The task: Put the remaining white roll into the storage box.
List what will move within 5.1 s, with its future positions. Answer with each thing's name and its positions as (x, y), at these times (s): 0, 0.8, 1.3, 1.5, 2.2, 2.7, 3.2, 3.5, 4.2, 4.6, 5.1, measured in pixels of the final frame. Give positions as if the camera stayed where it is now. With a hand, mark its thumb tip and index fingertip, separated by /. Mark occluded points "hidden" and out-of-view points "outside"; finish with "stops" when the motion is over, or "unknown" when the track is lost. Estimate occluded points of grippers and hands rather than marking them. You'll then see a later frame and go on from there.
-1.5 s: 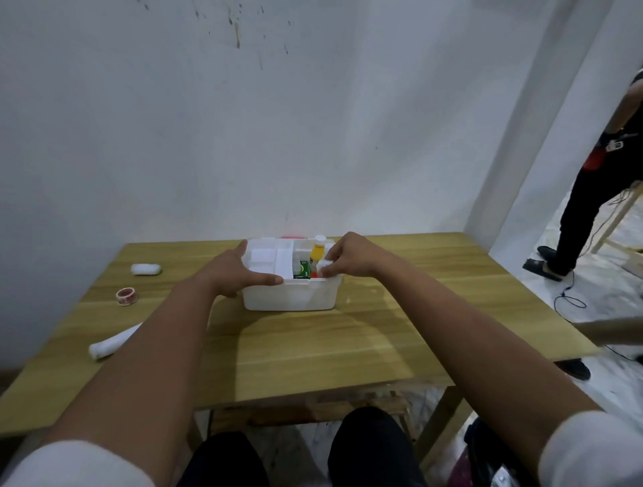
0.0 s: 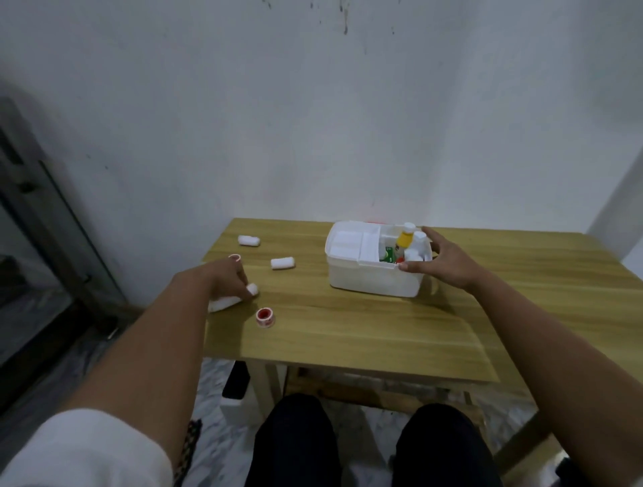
long white bandage roll: (232, 298) (353, 232) (368, 245) stops
small white gauze roll: (282, 263) (282, 263) (282, 263) (282, 263) (268, 247) (273, 243) (305, 217) (346, 218) hidden hidden (346, 238)
left hand: (253, 297)/(244, 286) (361, 221)/(348, 219) (362, 214)/(346, 224) (299, 234)/(298, 232) (271, 249)/(267, 247) (283, 246)/(264, 255) (303, 225)/(301, 218) (340, 224)/(342, 216) (351, 237)/(354, 216) (343, 230)/(349, 226) (322, 225)/(316, 222)

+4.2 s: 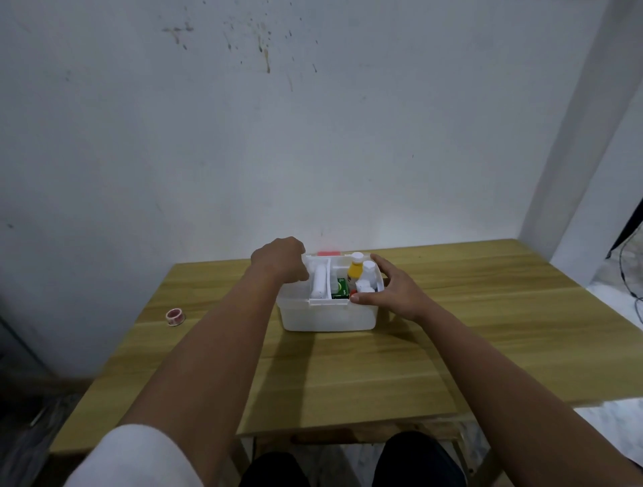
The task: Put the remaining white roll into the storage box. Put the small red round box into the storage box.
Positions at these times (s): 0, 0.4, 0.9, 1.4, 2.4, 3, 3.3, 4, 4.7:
small red and white tape roll: hidden hidden hidden (211, 378) (182, 324) (181, 311) (183, 312) (297, 278) (303, 288)
small red and white tape roll: (175, 317) (175, 317) (175, 317) (175, 317) (175, 317) (179, 319) (178, 320) (284, 283) hidden
left hand: (301, 274)/(302, 251) (292, 268)/(298, 262) (267, 267)/(261, 263) (231, 382)/(205, 366) (204, 322)/(180, 315) (194, 315)/(184, 314) (185, 312)/(181, 318) (306, 284)/(301, 276) (303, 289)/(297, 275)

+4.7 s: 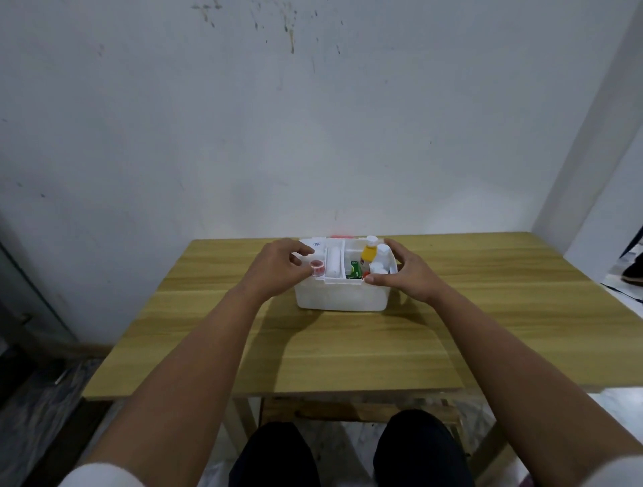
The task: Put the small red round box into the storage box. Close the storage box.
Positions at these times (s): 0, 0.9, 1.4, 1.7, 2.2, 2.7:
white plastic storage box: (343, 284) (343, 284) (343, 284) (342, 289) (344, 276) (346, 246)
clear lid with red handle and latch: (343, 237) (340, 223) (342, 250) (342, 261) (344, 249) (346, 224)
left hand: (317, 266)/(311, 253) (300, 204)/(308, 235) (291, 216)/(302, 234) (315, 263)/(299, 242) (331, 264)/(300, 232) (327, 220)/(308, 206)
right hand: (365, 280)/(379, 243) (381, 213)/(378, 230) (385, 221)/(386, 232) (350, 283)/(369, 245) (356, 261)/(377, 229) (363, 228)/(384, 210)

